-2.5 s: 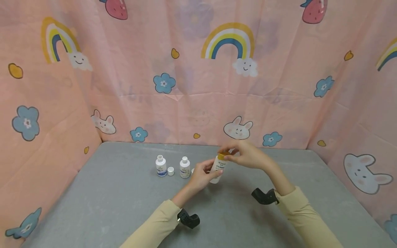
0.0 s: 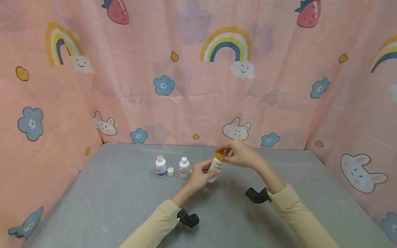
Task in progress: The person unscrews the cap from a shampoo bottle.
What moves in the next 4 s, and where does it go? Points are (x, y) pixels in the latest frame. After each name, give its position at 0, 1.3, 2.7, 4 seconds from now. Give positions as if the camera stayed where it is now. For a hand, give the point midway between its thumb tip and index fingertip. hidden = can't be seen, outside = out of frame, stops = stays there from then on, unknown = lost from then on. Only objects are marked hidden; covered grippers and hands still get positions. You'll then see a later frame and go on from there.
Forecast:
yellow bottle cap: (220, 155) (220, 156) (227, 161) (222, 176)
right hand: (223, 156) (223, 156) (230, 161) (228, 175)

